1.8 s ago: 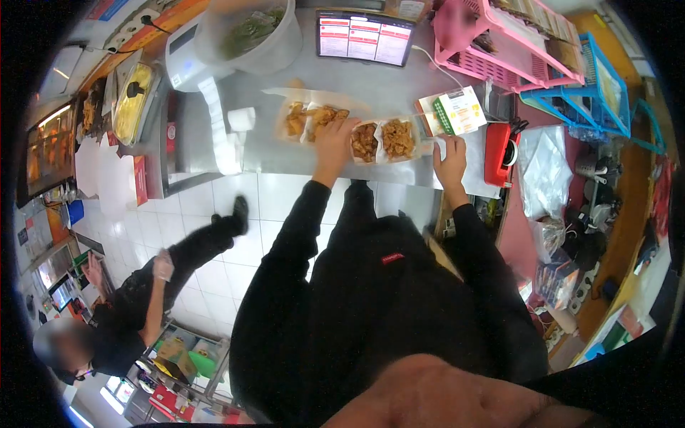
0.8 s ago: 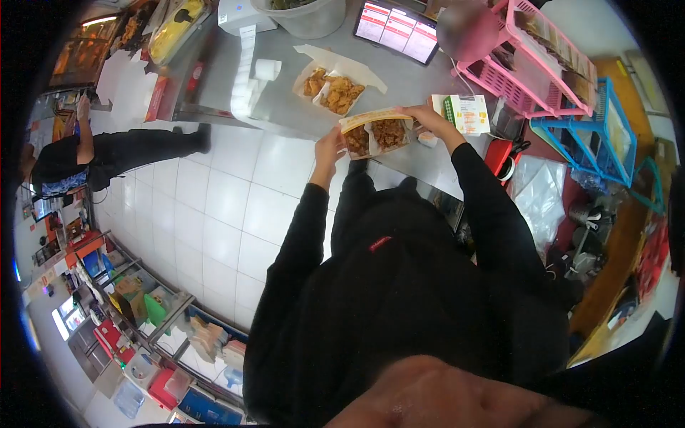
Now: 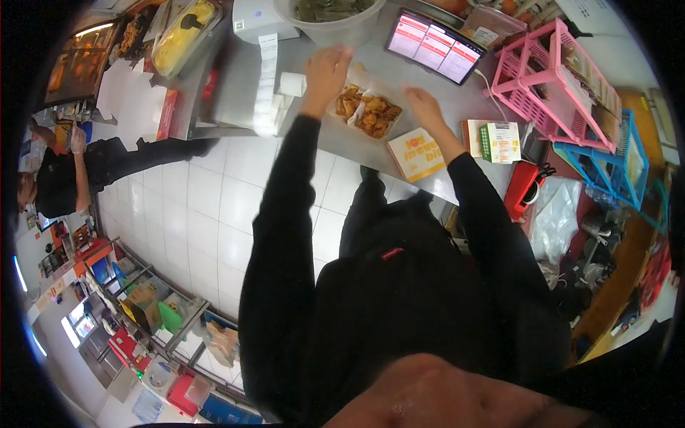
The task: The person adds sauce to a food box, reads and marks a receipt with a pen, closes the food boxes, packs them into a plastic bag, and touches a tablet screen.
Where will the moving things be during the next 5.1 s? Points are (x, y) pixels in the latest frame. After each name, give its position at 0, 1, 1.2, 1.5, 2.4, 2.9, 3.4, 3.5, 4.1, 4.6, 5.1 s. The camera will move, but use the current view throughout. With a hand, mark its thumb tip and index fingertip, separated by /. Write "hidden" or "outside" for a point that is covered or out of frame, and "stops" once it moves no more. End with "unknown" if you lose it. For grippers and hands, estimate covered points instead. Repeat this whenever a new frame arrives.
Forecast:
white and yellow food box: (417, 154) (417, 154) (417, 154) (417, 154) (436, 118) (436, 117) (440, 114) (440, 116) (432, 122) stops
printed paper receipt: (459, 161) (459, 161) (459, 161) (459, 161) (481, 167) (500, 161) (433, 148) (432, 145) (430, 149) stops
left hand: (356, 64)/(343, 54) (330, 92)/(334, 98) (336, 100)/(337, 106) (332, 101)/(326, 100) (435, 146)/(459, 124) (415, 131)/(447, 102) (419, 125)/(447, 93) (419, 127)/(444, 94) (470, 173)/(480, 140) (540, 248)/(547, 239) (551, 235)/(562, 224)
right hand: (399, 101)/(403, 89) (387, 94)/(388, 108) (385, 100)/(392, 107) (408, 102)/(416, 96) (484, 176)/(491, 163) (496, 175)/(513, 153) (434, 168)/(438, 151) (432, 161)/(438, 145) (565, 234)/(565, 229) (553, 234)/(554, 232) (554, 234)/(556, 232)

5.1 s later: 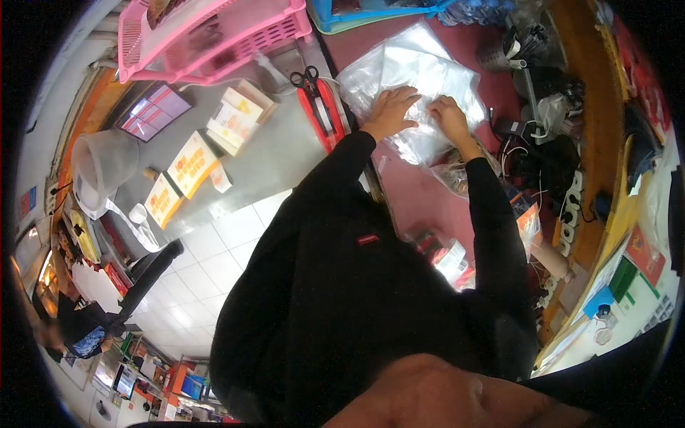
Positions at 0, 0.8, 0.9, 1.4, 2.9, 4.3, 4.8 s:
clear plastic bag: (428, 96) (424, 99) (425, 100) (430, 104) (473, 137) (515, 163) (534, 279)
left hand: (416, 124)/(421, 97) (418, 122)/(425, 91) (417, 120)/(424, 91) (423, 125)/(432, 88) (439, 138)/(444, 105) (441, 94)/(442, 82) (481, 206)/(519, 253)
right hand: (431, 114)/(433, 109) (433, 106)/(433, 104) (434, 106)/(434, 104) (438, 107)/(438, 106) (538, 158)/(535, 148) (590, 222)/(601, 193) (569, 366)/(597, 351)

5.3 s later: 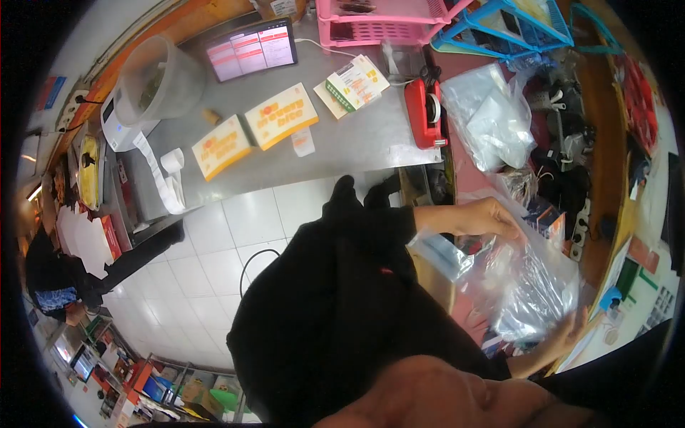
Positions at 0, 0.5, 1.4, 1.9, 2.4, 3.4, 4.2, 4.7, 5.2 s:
clear plastic bag: (519, 284) (476, 234) (444, 211) (418, 204) (401, 204) (474, 182) (506, 149) (493, 140) (396, 170)
left hand: (517, 237)/(521, 238) (443, 180)/(443, 177) (402, 195)/(418, 178) (362, 220)/(386, 186) (348, 216)/(366, 190) (411, 179)/(433, 142) (462, 162)/(462, 142) (452, 165)/(451, 140) (354, 205)/(356, 174)
right hand: (573, 313)/(588, 309) (500, 293)/(505, 296) (478, 251)/(482, 235) (449, 271)/(434, 258) (384, 267)/(363, 258) (550, 293)/(540, 278) (581, 125)/(579, 127) (604, 137)/(599, 132) (372, 97)/(330, 73)

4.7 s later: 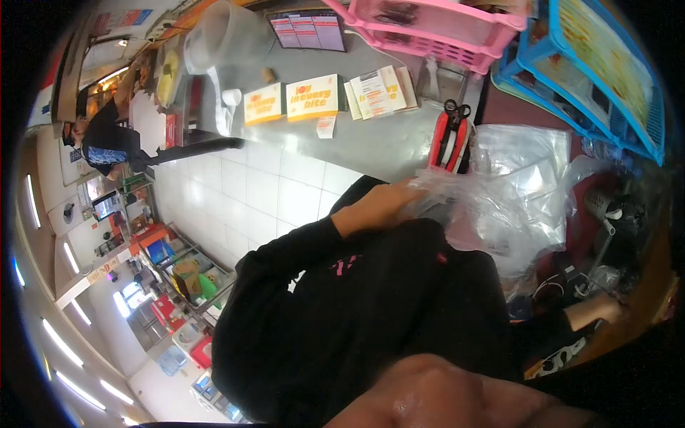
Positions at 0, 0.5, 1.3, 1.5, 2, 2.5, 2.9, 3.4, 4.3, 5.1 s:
clear plastic bag: (476, 217) (356, 193) (345, 191) (343, 189) (337, 169) (349, 159) (335, 167) (326, 169) (320, 186) (334, 192)
white and orange food box: (355, 100) (355, 100) (369, 96) (371, 100) (313, 132) (359, 153) (343, 155) (336, 154) hidden hidden
white and green food box: (379, 92) (375, 93) (308, 89) (308, 89) (308, 89) (308, 89) (308, 89) (308, 89) (255, 137) (250, 160)
left hand: (410, 217)/(425, 192) (315, 202)/(326, 179) (315, 199)/(323, 184) (313, 199)/(321, 171) (330, 176)/(324, 131) (323, 185)/(317, 136) (317, 192)/(302, 140) (305, 205)/(293, 145) (310, 191)/(302, 143) (319, 191)/(309, 144)
right hand: (631, 301)/(632, 291) (380, 114)/(345, 79) (376, 116)/(356, 73) (376, 120)/(362, 79) (311, 165)/(310, 105) (357, 167)/(342, 136) (361, 180)/(362, 139) (332, 184)/(328, 176) (257, 157)/(208, 121) (250, 186)/(199, 145)

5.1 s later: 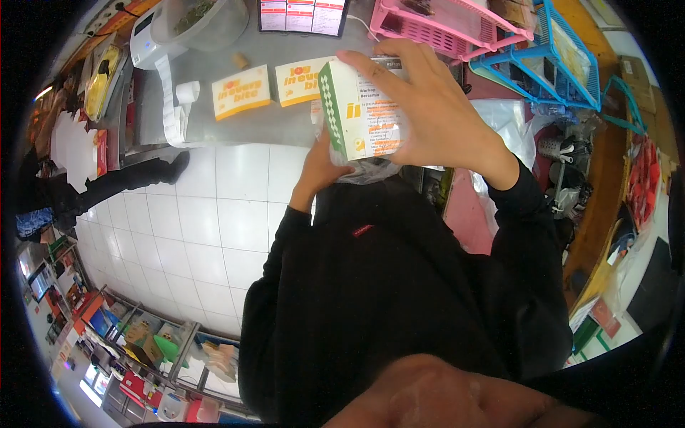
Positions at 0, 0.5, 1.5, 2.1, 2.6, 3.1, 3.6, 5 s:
clear plastic bag: (369, 169) (368, 171) (365, 175) (365, 176) (366, 177) (402, 118) (378, 136) (484, 115)
white and green food box: (362, 109) (366, 113) (359, 122) (359, 122) (360, 123) (347, 147) (373, 136) (477, 115)
left hand: (349, 173)/(331, 122) (349, 175)/(330, 121) (346, 176)/(326, 120) (347, 174)/(325, 120) (345, 174)/(326, 122) (349, 179)/(327, 120) (323, 170)/(339, 138) (417, 173)/(436, 174)
right hand: (383, 135)/(349, 57) (389, 140)/(355, 66) (389, 146)/(342, 76) (389, 145)/(345, 75) (387, 146)/(349, 62) (370, 168)/(334, 109) (447, 152)/(446, 137) (551, 120)/(523, 58)

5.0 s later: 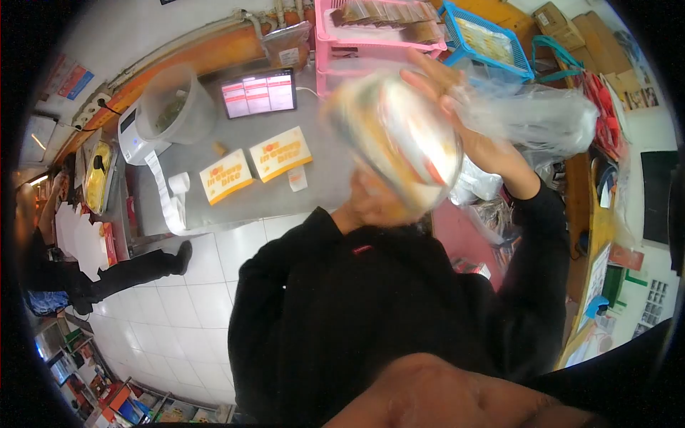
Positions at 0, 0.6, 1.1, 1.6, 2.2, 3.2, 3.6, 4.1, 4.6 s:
clear plastic bag: (412, 134) (348, 163) (350, 167) (352, 172) (355, 173) (345, 166) (339, 168) stops
white and green food box: (412, 137) (348, 165) (349, 168) (351, 167) (355, 173) (354, 172) (349, 171) stops
thin bag tie: hidden hidden hidden (378, 108) (357, 158) (348, 161) stops
left hand: (387, 205)/(403, 199) (357, 166)/(353, 160) (353, 166)/(351, 166) (344, 176)/(349, 167) (347, 166)/(348, 160) (345, 159)/(341, 161) (345, 165)/(347, 164) stops
right hand: (433, 112)/(403, 79) (351, 142)/(348, 135) (375, 88)/(375, 89) (374, 113)/(373, 109) (366, 166)/(364, 161) (357, 173)/(358, 162) (355, 166)/(353, 167) stops

